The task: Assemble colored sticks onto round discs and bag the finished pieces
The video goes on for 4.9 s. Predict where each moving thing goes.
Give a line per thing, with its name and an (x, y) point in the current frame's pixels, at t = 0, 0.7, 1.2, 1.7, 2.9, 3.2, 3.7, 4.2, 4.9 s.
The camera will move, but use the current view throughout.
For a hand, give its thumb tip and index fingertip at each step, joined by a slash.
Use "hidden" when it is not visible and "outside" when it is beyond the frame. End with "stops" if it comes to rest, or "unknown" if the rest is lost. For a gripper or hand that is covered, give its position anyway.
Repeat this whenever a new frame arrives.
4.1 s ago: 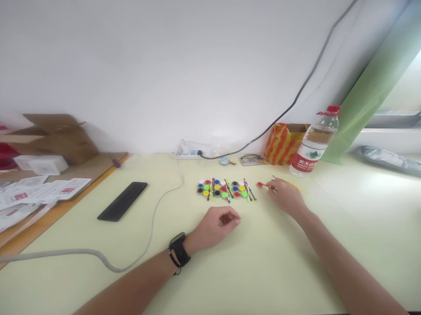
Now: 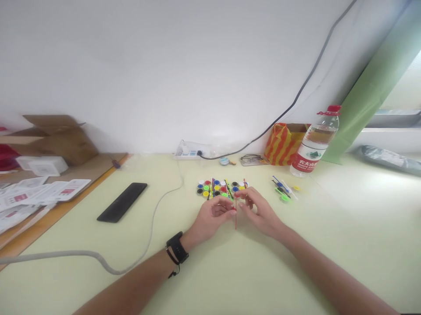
red round disc: (237, 195) (231, 206) (233, 205) (232, 206) (224, 200) (224, 199) (224, 200) (226, 208) (229, 221)
red plastic stick: (236, 213) (232, 206) (236, 212) (233, 207) (226, 203) (225, 200) (225, 202) (227, 209) (231, 220)
yellow disc with stick: (296, 189) (296, 189) (296, 189) (296, 189) hidden hidden hidden (238, 228) (238, 227)
blue disc with stick: (279, 185) (279, 185) (279, 185) (279, 185) hidden hidden (236, 228) (224, 235) (221, 230)
black disc with stick: (280, 191) (280, 191) (280, 191) (280, 191) hidden hidden (243, 242) (229, 240) (231, 231)
white disc with stick: (288, 190) (288, 190) (288, 190) (288, 190) hidden hidden hidden hidden (249, 231)
green disc with stick: (284, 198) (284, 198) (284, 198) (284, 198) hidden hidden hidden (241, 237) (238, 235)
left hand: (236, 213)/(234, 208) (232, 206)/(230, 201) (234, 210)/(231, 205) (233, 206)/(231, 202) (221, 197)/(224, 196) (222, 197)/(224, 196) (222, 198)/(224, 195) (234, 206)/(236, 208) (232, 212)/(235, 214)
right hand: (243, 204)/(237, 197) (238, 206)/(243, 210) (237, 208)/(235, 209) (243, 200)/(241, 215) (274, 189)/(269, 183) (279, 199)/(271, 190) (254, 250)/(238, 240) (224, 245)/(227, 203) (238, 243)/(236, 215)

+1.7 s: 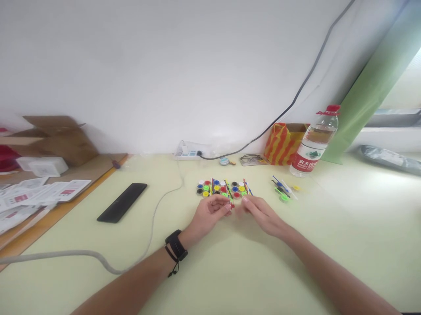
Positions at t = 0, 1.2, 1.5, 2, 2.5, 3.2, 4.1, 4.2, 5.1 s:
red round disc: (232, 206) (224, 200) (223, 199) (224, 200) (226, 208) (229, 221) stops
red plastic stick: (232, 207) (225, 203) (225, 200) (224, 202) (227, 209) (230, 221) (227, 219) stops
yellow disc with stick: (296, 188) hidden hidden hidden (238, 228) (237, 227) (239, 222) stops
blue disc with stick: (279, 185) hidden hidden (235, 228) (223, 235) (221, 229) stops
black disc with stick: (280, 191) hidden hidden (242, 242) (228, 240) (231, 230) stops
white disc with stick: (288, 190) hidden hidden hidden hidden (249, 231) (251, 229) stops
green disc with stick: (284, 198) hidden hidden hidden (240, 237) (237, 235) (241, 231) stops
left hand: (233, 206)/(230, 203) (221, 198)/(223, 196) (221, 197)/(223, 196) (221, 198)/(223, 195) (233, 206)/(236, 208) (231, 212)/(235, 214) (236, 232)/(241, 213) (239, 220)/(241, 205) (222, 157)/(218, 152)
right hand: (243, 200)/(241, 215) (273, 189)/(268, 183) (279, 199)/(270, 190) (254, 250)/(238, 240) (224, 245)/(227, 204) (238, 243)/(235, 215) (247, 238)/(244, 221) (246, 237)/(245, 222) (285, 132)/(282, 141)

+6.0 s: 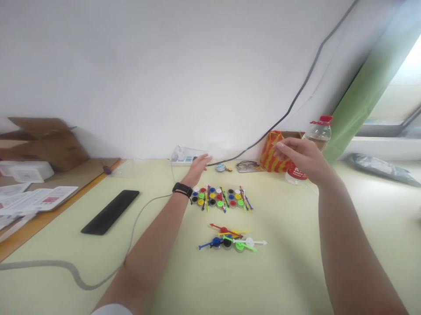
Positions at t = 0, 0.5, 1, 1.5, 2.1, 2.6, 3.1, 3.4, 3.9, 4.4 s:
clear plastic bag: (214, 153) (216, 145) (226, 196) (224, 189) (223, 189) (220, 165) (221, 166) (221, 165) (220, 168) (221, 177)
left hand: (212, 157)/(210, 156) (206, 146)/(203, 143) (220, 177)/(219, 169) (221, 181)/(219, 181) (220, 177)/(216, 184) (212, 157)/(208, 165) (209, 174)/(207, 174) (210, 171)/(208, 171) (217, 173)/(226, 169) (195, 146)/(235, 176)
right hand: (278, 146)/(277, 154) (275, 147)/(274, 153) (222, 173)/(227, 180) (230, 172)/(236, 177) (229, 168)/(235, 175) (231, 186)/(230, 176) (235, 169)/(239, 168) (237, 162)/(237, 164) (244, 174)/(221, 167) (257, 154)/(213, 185)

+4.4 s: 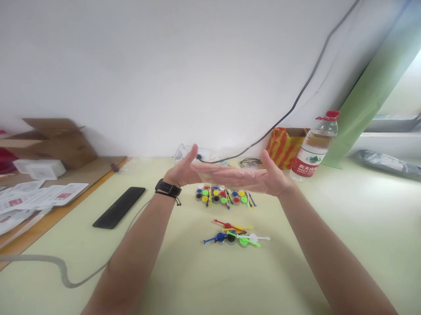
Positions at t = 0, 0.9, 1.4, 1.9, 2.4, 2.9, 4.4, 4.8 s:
red round disc: (228, 226) (228, 226) (228, 226) (228, 226) (232, 211) (246, 152) (222, 177) (207, 182)
red plastic stick: (226, 225) (226, 225) (226, 225) (226, 225) (234, 214) (246, 152) (222, 177) (208, 181)
clear plastic bag: (225, 173) (223, 181) (219, 170) (216, 170) (218, 172) (220, 168) (226, 169) (211, 178)
left hand: (200, 142)/(239, 172) (229, 197)/(242, 185) (215, 169)/(227, 171) (206, 180)/(213, 169) (209, 175)/(213, 178) (210, 169)/(217, 178) (222, 189)/(234, 168) (215, 198)/(215, 170)
right hand: (261, 150)/(218, 181) (241, 195)/(219, 189) (238, 166)/(234, 170) (232, 201)/(232, 201) (226, 204)/(225, 201) (263, 150)/(263, 150) (255, 156)/(251, 155) (253, 229)/(250, 230)

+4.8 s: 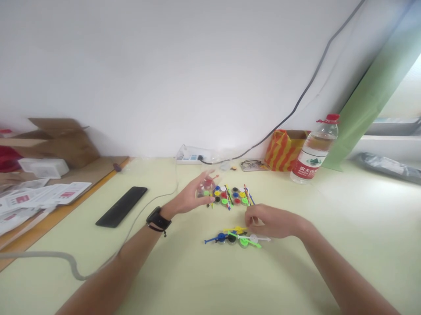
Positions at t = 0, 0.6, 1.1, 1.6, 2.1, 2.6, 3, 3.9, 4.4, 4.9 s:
red round disc: (208, 183) (213, 195) (213, 197) (213, 198) hidden hidden hidden hidden hidden hidden
red plastic stick: (209, 182) (213, 193) (214, 195) hidden hidden hidden hidden hidden hidden hidden
yellow disc with stick: (238, 230) (262, 158) (234, 172) (221, 197) (218, 199) (199, 181) (208, 189) (221, 202) (225, 201) (229, 203)
blue disc with stick: (221, 237) (221, 237) (221, 237) (221, 237) (221, 237) (221, 237) (218, 229) (244, 169) (237, 165) (230, 209)
black disc with stick: (232, 238) (232, 238) (232, 238) (232, 238) (232, 238) (232, 238) (232, 221) (234, 180) (229, 208) (231, 211)
clear plastic bag: (212, 179) (217, 187) (221, 185) (219, 188) (215, 194) (200, 176) (210, 183) (224, 193) (226, 194) (227, 196)
left hand: (216, 199)/(216, 171) (222, 215)/(219, 183) (221, 217)/(220, 184) (220, 216)/(219, 185) (207, 184)/(227, 193) (206, 184)/(204, 181) (217, 196)/(215, 191) (228, 212)/(224, 198) (228, 213)/(226, 200) (228, 215)/(228, 199)
right hand: (253, 230)/(250, 231) (272, 153)/(271, 152) (242, 167)/(239, 169) (227, 177)/(228, 182) (237, 170)/(231, 176) (229, 238)/(226, 231) (217, 240)/(221, 238) (241, 172)/(248, 176) (233, 170)/(237, 169) (231, 177)/(232, 182)

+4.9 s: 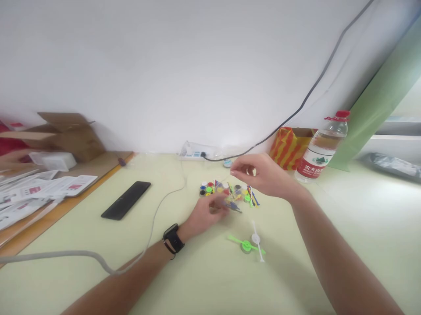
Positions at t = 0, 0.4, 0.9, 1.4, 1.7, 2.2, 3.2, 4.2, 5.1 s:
yellow disc with stick: (231, 199) (235, 201) (219, 196) (225, 196) (229, 197) (229, 204) (235, 207) (232, 207) (230, 206)
blue disc with stick: (232, 206) (233, 208) (231, 204) (238, 205) (242, 205) (236, 213) stops
clear plastic bag: (230, 192) (230, 195) (227, 191) (232, 188) (233, 192) (232, 198) stops
right hand: (235, 173)/(236, 178) (243, 190)/(241, 191) (239, 184)/(237, 189) (244, 177)/(243, 181) (244, 178)/(242, 181) (238, 188)/(238, 183) (241, 218)/(252, 219) (244, 191)/(244, 194) (269, 234)/(267, 246)

